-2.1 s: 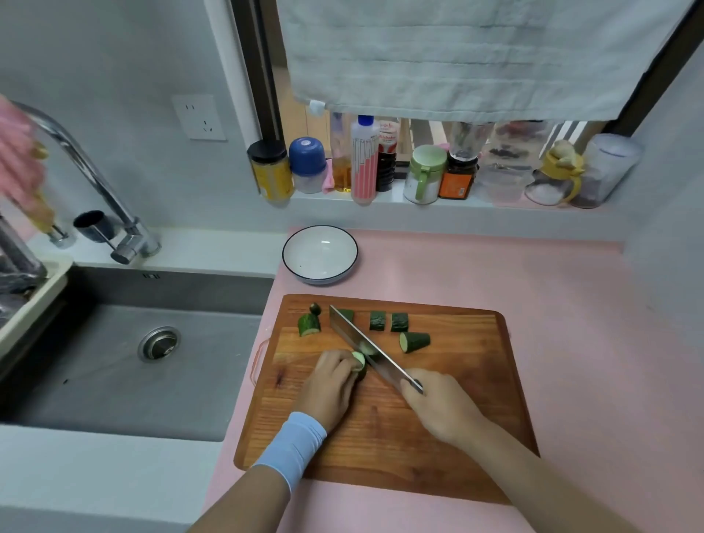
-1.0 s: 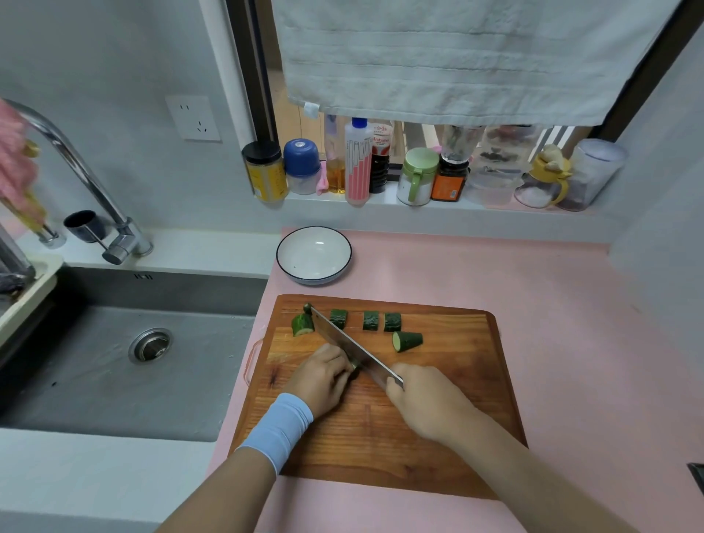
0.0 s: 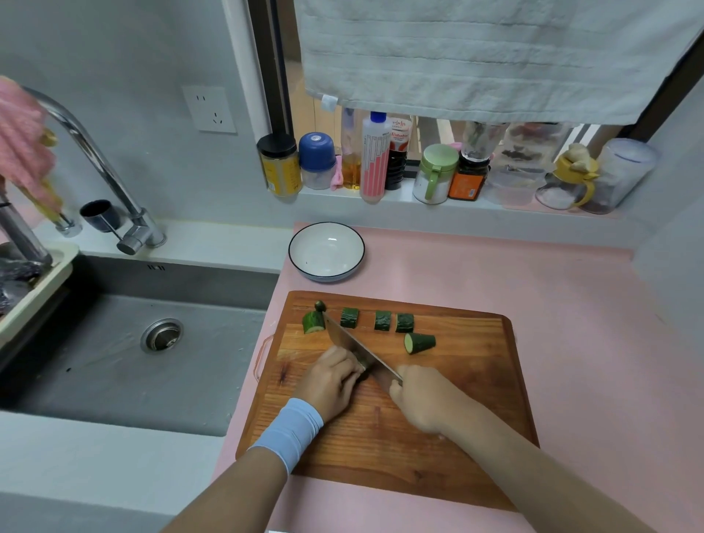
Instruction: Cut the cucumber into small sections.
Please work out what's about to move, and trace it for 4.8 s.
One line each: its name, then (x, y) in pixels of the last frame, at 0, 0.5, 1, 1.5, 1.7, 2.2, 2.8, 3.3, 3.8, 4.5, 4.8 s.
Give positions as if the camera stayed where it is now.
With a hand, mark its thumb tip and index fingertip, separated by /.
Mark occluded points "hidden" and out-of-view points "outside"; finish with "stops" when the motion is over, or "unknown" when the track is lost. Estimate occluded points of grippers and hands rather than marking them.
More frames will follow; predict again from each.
steel cleaver: (360, 352) (358, 351) (355, 349) (377, 328) (364, 320) (352, 311) (412, 310) (386, 307) (400, 297) (442, 327) (422, 353)
thick cucumber piece: (360, 368) (359, 364) (359, 365) (338, 360) (309, 346) stops
halved cucumber piece: hidden hidden hidden (382, 363) (382, 363) (382, 363) (387, 351) (352, 349) (348, 344) (343, 339) (343, 339)
tapered cucumber piece: (419, 343) (419, 343) (419, 343) (419, 343) (419, 343) (419, 343) (419, 343) (419, 343) (419, 343) (415, 373) (402, 368)
left hand: (356, 369)/(358, 370) (356, 370)/(360, 371) (356, 373)/(358, 372) (352, 369)/(343, 357) (325, 348)/(314, 347) (304, 321)/(294, 335) (391, 357)/(397, 337) (362, 335)/(350, 326) (367, 339)/(371, 319) (404, 375)/(418, 368) (395, 385)/(404, 376)
right hand: (396, 378)/(399, 393) (388, 384)/(390, 397) (384, 386)/(387, 398) (406, 360)/(409, 383) (395, 350)/(391, 369) (381, 341)/(373, 354) (439, 349)/(442, 372) (413, 341)/(419, 363) (426, 334)/(421, 354) (471, 366)/(477, 391) (457, 388)/(465, 412)

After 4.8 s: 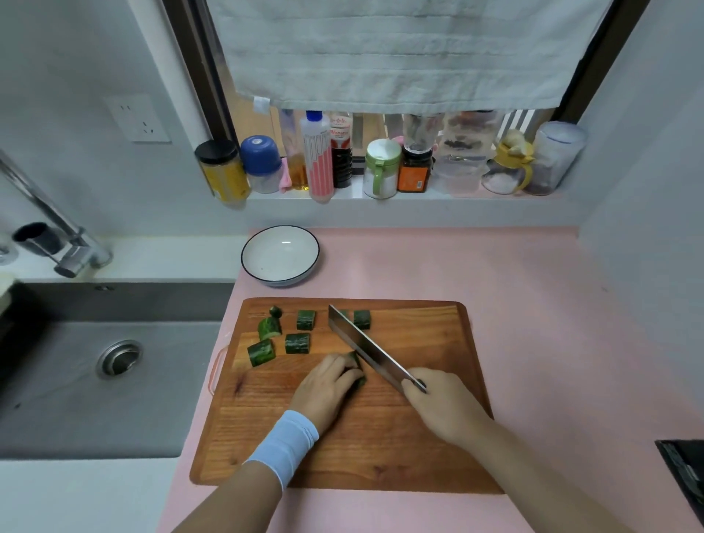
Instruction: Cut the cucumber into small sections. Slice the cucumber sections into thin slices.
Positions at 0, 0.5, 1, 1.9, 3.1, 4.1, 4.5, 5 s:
steel cleaver: (371, 349) (369, 354) (360, 348) (353, 349) (347, 350) (372, 304) (378, 308) (381, 344)
tapered cucumber piece: (355, 366) (357, 359) (357, 364) (356, 366) (356, 364) (338, 347) (331, 341) (331, 341)
tapered cucumber half: hidden hidden hidden hidden hidden (362, 355) (366, 364) (346, 381)
left hand: (351, 384)/(360, 374) (351, 378)/(360, 367) (350, 378)/(359, 368) (351, 376)/(357, 370) (349, 377)/(356, 369) (333, 353)/(339, 342) (360, 368)/(376, 354) (351, 378)/(348, 374)
right hand: (407, 380)/(414, 404) (403, 383)/(409, 405) (398, 376)/(400, 397) (393, 372)/(399, 392) (384, 380)/(390, 394) (402, 338)/(409, 360) (409, 342)/(418, 363) (417, 375)/(437, 397)

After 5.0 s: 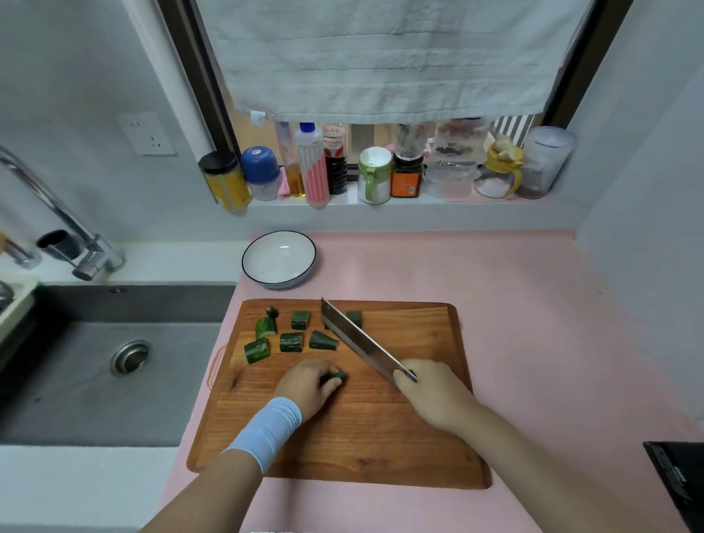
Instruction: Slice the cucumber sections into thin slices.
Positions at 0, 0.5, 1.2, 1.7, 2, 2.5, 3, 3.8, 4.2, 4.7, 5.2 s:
steel cleaver: (364, 342) (326, 379) (316, 389) (311, 391) (318, 391) (307, 387) (315, 390) (316, 394) (302, 377) (306, 393) (299, 384)
tapered cucumber half: (336, 378) (314, 400) stops
left hand: (339, 375)/(337, 371) (318, 409)/(311, 395) (307, 414)/(322, 395) (313, 413)/(324, 391) (314, 413)/(323, 391) (314, 411)/(323, 390) (314, 413)/(322, 393) (312, 414)/(320, 394) (312, 416)/(320, 400) (313, 417)/(322, 400) (312, 420)/(319, 406)
right hand: (398, 371)/(415, 392) (366, 403)/(379, 424) (355, 416)/(361, 431) (355, 418)/(358, 431) (361, 422)/(367, 436) (347, 419)/(355, 430) (357, 425)/(366, 443) (359, 427)/(360, 437) (342, 410)/(349, 429) (352, 423)/(352, 436) (340, 415)/(345, 432)

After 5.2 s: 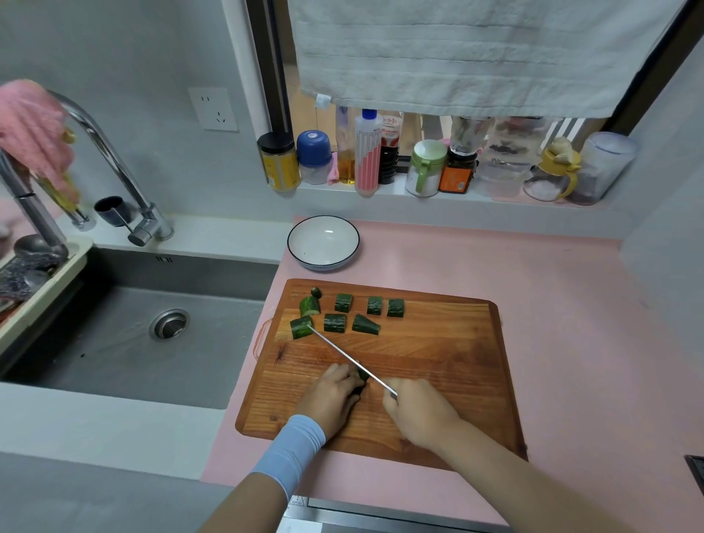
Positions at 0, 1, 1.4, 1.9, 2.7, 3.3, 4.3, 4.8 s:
steel cleaver: (351, 359) (348, 360) (358, 373) (349, 366) (359, 377) (350, 370) (347, 369) (356, 376)
right hand: (389, 392)/(395, 409) (390, 396)/(399, 411) (400, 407)/(397, 417) (390, 401)/(397, 416) (401, 413)/(403, 432) (391, 405)/(397, 423) (388, 401)/(388, 411) (398, 410)/(406, 429)

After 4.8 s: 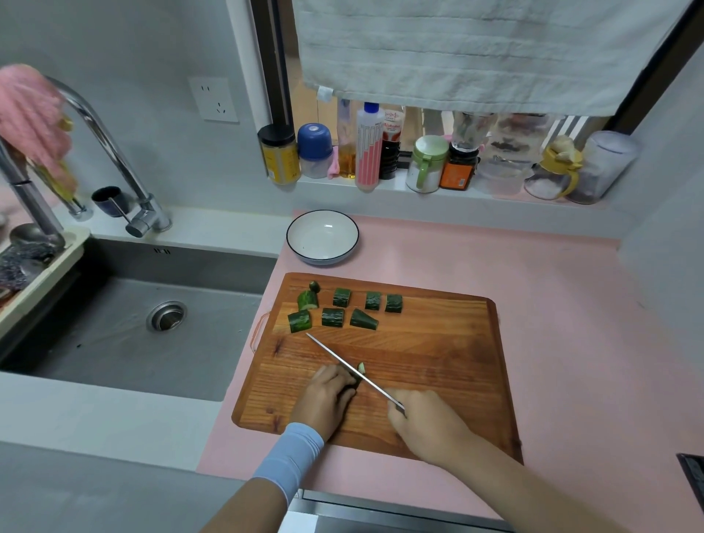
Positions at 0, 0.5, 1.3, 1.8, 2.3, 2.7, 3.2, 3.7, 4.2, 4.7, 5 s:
steel cleaver: (353, 370) (344, 363) (340, 365) (345, 371) (351, 373) (340, 361) (360, 381) (334, 359) (352, 377) (336, 366) (334, 362)
right hand: (395, 405)/(402, 423) (382, 395)/(387, 409) (379, 399)/(379, 410) (385, 404)/(376, 408) (392, 410)/(398, 427) (376, 395)/(379, 407) (399, 415)/(399, 438) (372, 393)/(375, 406) (392, 412)/(391, 432) (375, 401)/(375, 417) (370, 396)/(374, 409)

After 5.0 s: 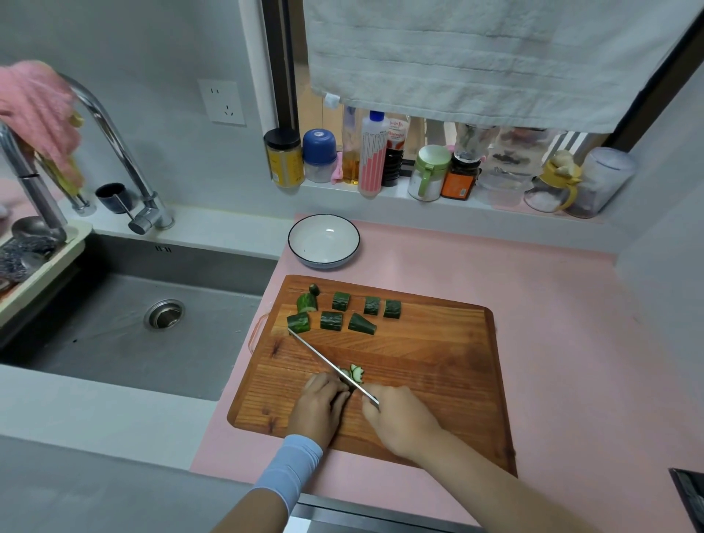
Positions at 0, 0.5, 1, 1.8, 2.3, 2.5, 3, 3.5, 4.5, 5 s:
steel cleaver: (331, 365) (357, 387) (327, 361) (355, 387) (360, 374) (363, 373) (346, 381) (337, 373) (347, 382) (320, 359)
left hand: (346, 397)/(346, 395) (345, 397)/(345, 394) (344, 392)/(345, 392) (346, 388)/(345, 392) (327, 378)/(327, 375) (335, 368)/(335, 371) (330, 398)/(330, 395) (337, 385)/(337, 390) stops
right hand: (366, 400)/(369, 413) (397, 423)/(396, 436) (360, 395)/(355, 406) (393, 424)/(387, 444) (393, 407)/(401, 433) (397, 406)/(405, 433) (383, 414)/(386, 438) (376, 407)/(385, 427) (387, 417)/(392, 439) (354, 392)/(360, 410)

